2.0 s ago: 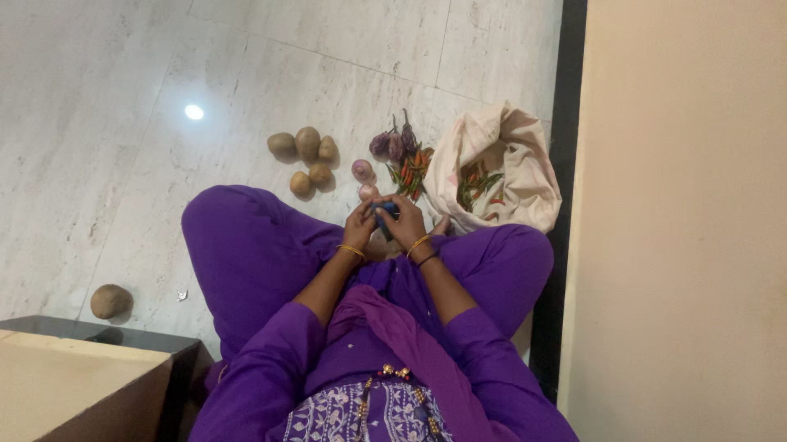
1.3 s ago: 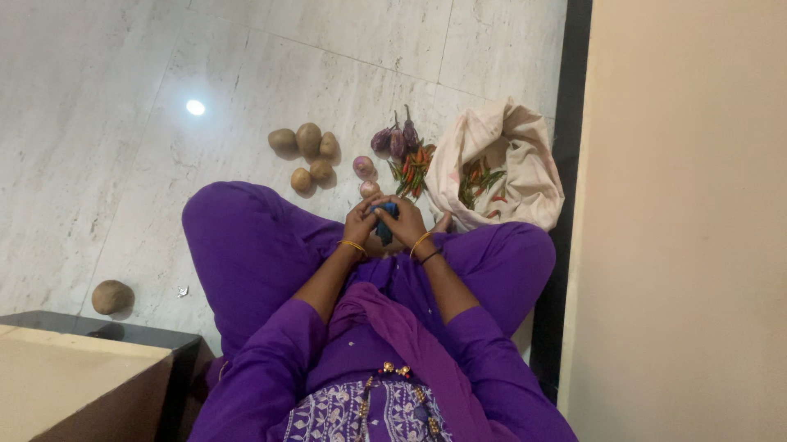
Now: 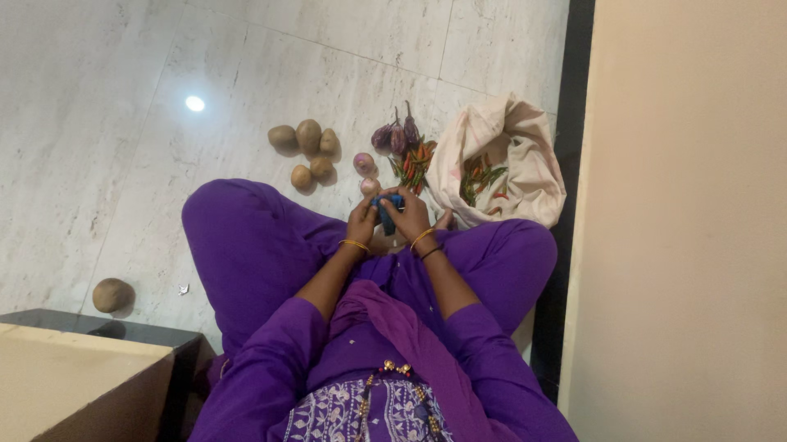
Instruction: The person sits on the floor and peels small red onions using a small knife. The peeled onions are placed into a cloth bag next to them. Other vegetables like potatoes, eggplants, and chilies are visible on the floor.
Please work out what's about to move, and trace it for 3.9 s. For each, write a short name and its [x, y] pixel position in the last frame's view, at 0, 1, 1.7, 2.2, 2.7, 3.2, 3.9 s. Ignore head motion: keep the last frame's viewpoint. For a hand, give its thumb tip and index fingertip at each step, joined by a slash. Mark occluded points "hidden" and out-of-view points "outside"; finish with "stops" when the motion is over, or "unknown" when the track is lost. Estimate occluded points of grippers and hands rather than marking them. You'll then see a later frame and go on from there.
small blue cloth: [389, 207] [385, 211] [389, 207] [397, 209] [445, 181] [513, 182] hidden
left hand: [376, 206]/[378, 192] [370, 203]/[374, 191] [374, 208]/[383, 199] [381, 214]/[373, 186] [386, 215]/[385, 200] [387, 218]/[392, 208] [385, 221]/[391, 211]
right hand: [382, 201]/[385, 193] [374, 208]/[378, 198] [383, 201]/[386, 193] [381, 203]/[383, 207] [432, 176]/[440, 167] [507, 180]/[507, 172] [472, 177]/[483, 170]

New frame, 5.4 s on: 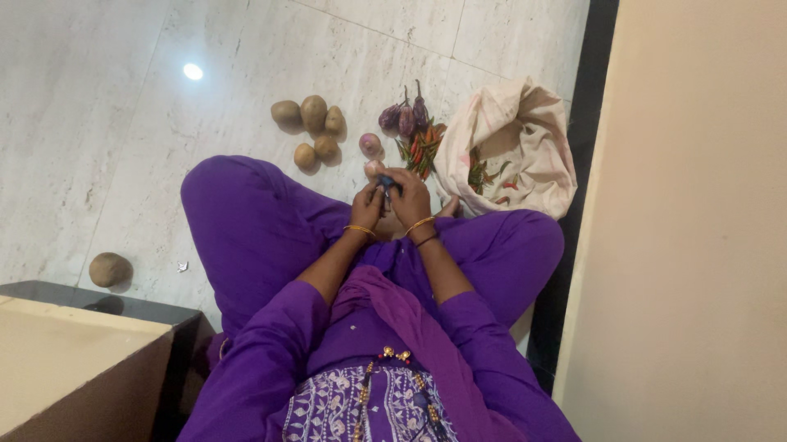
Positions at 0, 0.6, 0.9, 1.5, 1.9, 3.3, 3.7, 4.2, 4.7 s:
small blue cloth: [386, 184] [396, 177] [388, 185] [395, 177] [386, 187] [402, 173] [382, 187] [396, 178] [395, 178]
right hand: [393, 187]/[383, 171] [397, 175]/[394, 164] [386, 187]/[387, 175] [394, 179]/[394, 168] [382, 187]/[383, 177] [398, 174]/[400, 164] [381, 191]/[381, 179] [394, 178]/[396, 167] [392, 178]/[393, 166]

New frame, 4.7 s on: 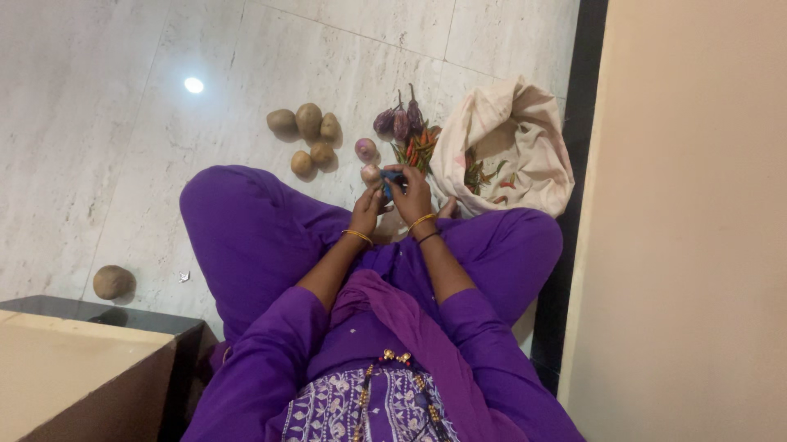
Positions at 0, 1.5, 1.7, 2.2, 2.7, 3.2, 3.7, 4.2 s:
small blue cloth: [391, 180] [390, 180] [389, 180] [395, 178] [393, 181] [387, 179] [396, 187] [442, 160]
left hand: [378, 192]/[385, 182] [373, 191]/[381, 181] [385, 194]/[383, 181] [386, 197]/[391, 188] [388, 205]/[391, 191] [378, 190]/[383, 179] [379, 195]/[380, 179] [384, 195]/[392, 189]
right hand: [388, 180]/[388, 169] [388, 181]/[388, 171] [387, 181]/[388, 170] [392, 179]/[393, 167] [390, 182]/[390, 171] [387, 180]/[387, 169] [387, 185]/[386, 194] [430, 157]/[440, 155]

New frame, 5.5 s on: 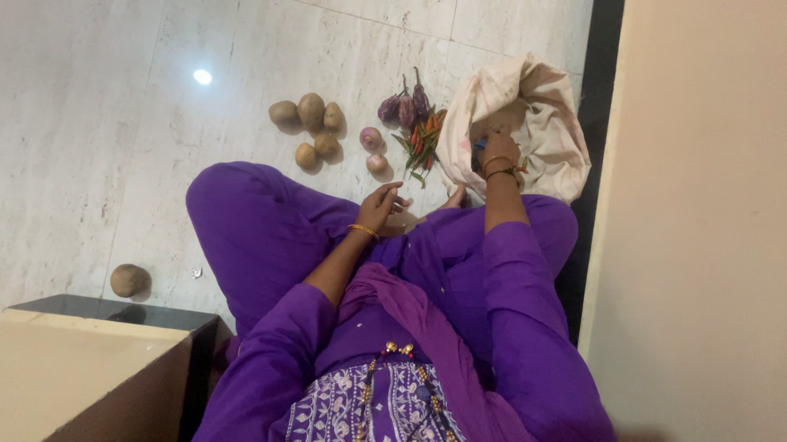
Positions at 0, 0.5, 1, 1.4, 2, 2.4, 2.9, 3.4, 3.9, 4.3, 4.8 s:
small blue cloth: [480, 145] [469, 145] [483, 143] [457, 156] [418, 168] [394, 176] [396, 177] [396, 177] [390, 185] stops
left hand: [394, 191]/[402, 185] [393, 191]/[400, 184] [392, 190]/[400, 183] [394, 187]/[403, 182] [376, 177]/[377, 162] [387, 186]/[392, 172] [386, 187]/[390, 172] [387, 189]/[391, 169] [381, 189]/[383, 168] [383, 189]/[379, 164] [380, 188]/[376, 167]
right hand: [484, 146]/[483, 137] [470, 155]/[468, 141] [481, 141]/[493, 139] [443, 147]/[443, 138] [392, 187]/[383, 166] [390, 176]/[393, 163] [395, 176]/[393, 165] [394, 176]/[393, 165] [387, 183]/[387, 171] stops

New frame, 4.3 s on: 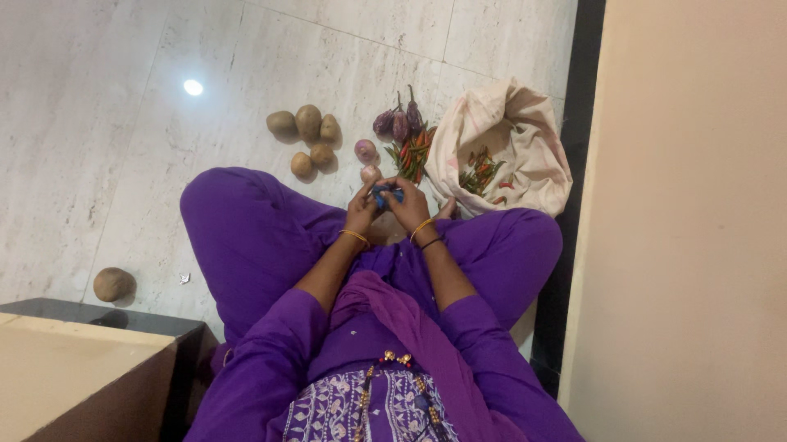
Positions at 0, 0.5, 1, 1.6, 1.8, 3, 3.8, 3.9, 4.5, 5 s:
small blue cloth: [387, 195] [386, 196] [387, 204] [389, 193] [382, 198] [382, 197] [398, 185] [396, 185] [402, 182] [405, 184]
left hand: [378, 201]/[375, 177] [376, 200]/[372, 179] [362, 189]/[364, 181] [369, 192]/[370, 166] [364, 187]/[365, 165] [364, 188]/[364, 162] [366, 181]/[377, 180] [366, 180]/[374, 181] [376, 189]/[380, 182] [379, 189]/[384, 180]
right hand: [385, 192]/[388, 183] [383, 193]/[383, 183] [386, 201]/[384, 192] [388, 189]/[388, 178] [378, 199]/[376, 188] [377, 196]/[378, 185] [396, 187]/[394, 176] [397, 188]/[393, 178] [397, 181]/[394, 171] [399, 181]/[397, 171]

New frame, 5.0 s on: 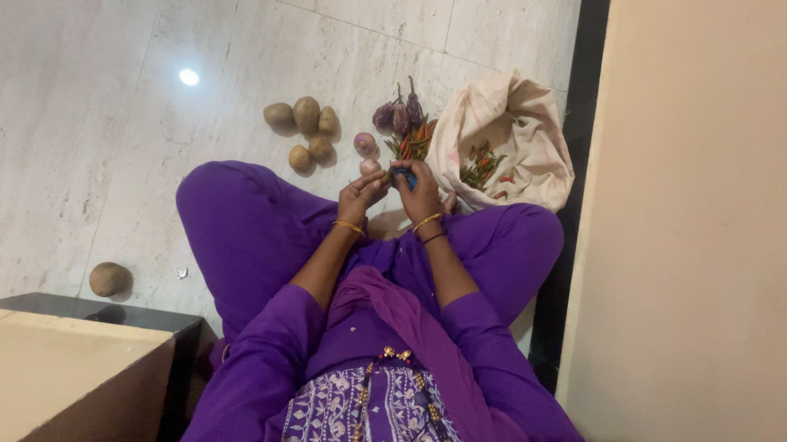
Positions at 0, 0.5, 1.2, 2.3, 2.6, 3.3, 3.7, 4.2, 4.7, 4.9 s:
small blue cloth: [403, 178] [403, 180] [390, 188] [401, 182] [396, 199] [486, 151] [464, 173] [479, 178] [493, 183] [500, 186]
left hand: [378, 183]/[382, 174] [383, 188]/[385, 174] [373, 184]/[379, 175] [381, 185]/[381, 167] [383, 191]/[384, 167] [389, 199]/[390, 186] [390, 204]/[393, 194] stops
right hand: [398, 175]/[396, 165] [397, 177]/[395, 166] [386, 184]/[384, 173] [398, 177]/[392, 167] [386, 181]/[382, 186] [472, 157]/[477, 150] [463, 181]/[462, 172] [475, 197]/[475, 189] [505, 212]/[498, 198] [499, 198]/[490, 192]

